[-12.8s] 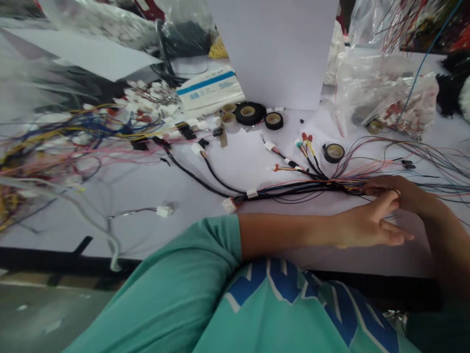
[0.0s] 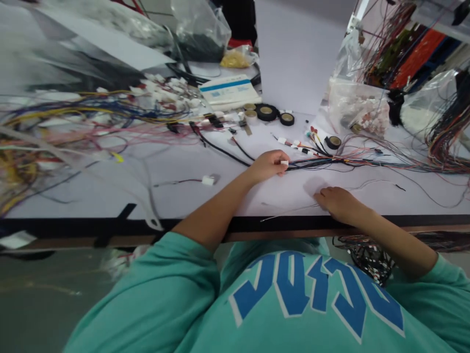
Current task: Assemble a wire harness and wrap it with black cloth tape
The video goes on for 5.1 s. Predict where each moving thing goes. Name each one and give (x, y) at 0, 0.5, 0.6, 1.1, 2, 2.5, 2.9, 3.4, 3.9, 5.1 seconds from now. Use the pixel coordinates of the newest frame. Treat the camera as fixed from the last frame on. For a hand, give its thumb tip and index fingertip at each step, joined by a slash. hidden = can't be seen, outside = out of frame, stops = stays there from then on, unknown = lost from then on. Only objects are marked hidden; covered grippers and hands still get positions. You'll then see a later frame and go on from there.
thin pale pink wire: (319, 203) (313, 202) (300, 205) (301, 199) (313, 159) (313, 157) (312, 159) (312, 159) (314, 157) (315, 170)
right hand: (325, 204)/(315, 201) (318, 201)/(314, 202) (303, 205)/(297, 202) (264, 208)/(252, 209) (302, 161)/(301, 166) (302, 163)/(303, 168) (295, 164)/(302, 170) (296, 164)/(304, 169) (304, 143)/(300, 151) (303, 163)/(302, 168)

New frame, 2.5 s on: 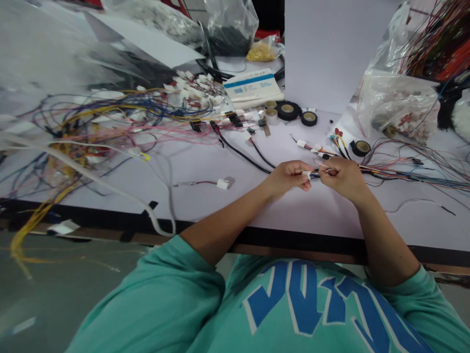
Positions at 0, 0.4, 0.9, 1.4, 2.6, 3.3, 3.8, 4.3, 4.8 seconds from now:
thin pale pink wire: (342, 178) (339, 181) (340, 181) (342, 179) (340, 191) (336, 195) (341, 186) (400, 218) (414, 211)
left hand: (314, 179)/(312, 173) (315, 180)/(312, 173) (315, 179)/(312, 172) (316, 177)/(313, 171) (313, 176)/(313, 170) (315, 176)/(313, 169) (311, 173)/(313, 167) (299, 174)/(306, 171) (297, 169)/(301, 164)
right hand: (323, 174)/(324, 179) (315, 174)/(323, 181) (316, 173)/(325, 180) (328, 153)/(322, 160) (324, 172)/(322, 178) (319, 173)/(320, 178) (309, 174)/(309, 165) (323, 177)/(323, 180) (351, 178)/(341, 173)

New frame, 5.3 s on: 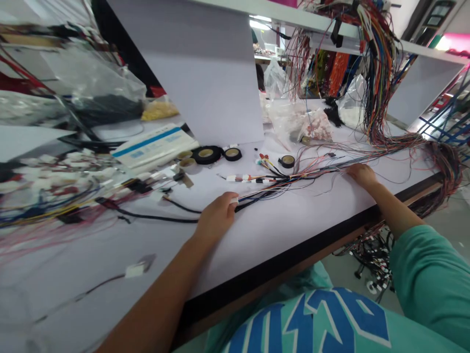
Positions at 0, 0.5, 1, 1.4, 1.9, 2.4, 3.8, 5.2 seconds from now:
multicolored wire harness with white connectors: (288, 180) (288, 181) (290, 182) (292, 180) (294, 184) (287, 190) stops
thin pale pink wire: (329, 183) (318, 179) hidden hidden hidden hidden hidden hidden
left hand: (233, 203)/(238, 198) (230, 207)/(235, 203) (229, 210)/(234, 206) (232, 206)/(239, 202) (232, 208)/(238, 207) (234, 204)/(237, 198) unknown
right hand: (347, 172)/(345, 169) (346, 164)/(340, 162) (347, 163)/(342, 161) (349, 160)/(343, 159) (352, 166)/(348, 166) (336, 165)/(332, 158) (267, 183)/(275, 185) (290, 165)/(289, 159)

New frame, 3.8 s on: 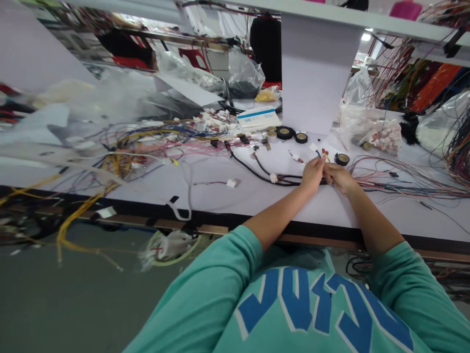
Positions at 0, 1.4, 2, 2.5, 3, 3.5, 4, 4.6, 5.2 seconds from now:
black cloth tape roll: (342, 159) (340, 161) (335, 165) (335, 167) (335, 159) (331, 157) (341, 168) (336, 157) (347, 171)
right hand: (321, 167)/(325, 173) (342, 164)/(342, 159) (339, 167)/(343, 173) (339, 168)/(342, 173) (336, 166)/(331, 159) (337, 164)/(337, 161) (344, 159)/(344, 161) (338, 160)/(341, 162) (348, 159)/(354, 163)

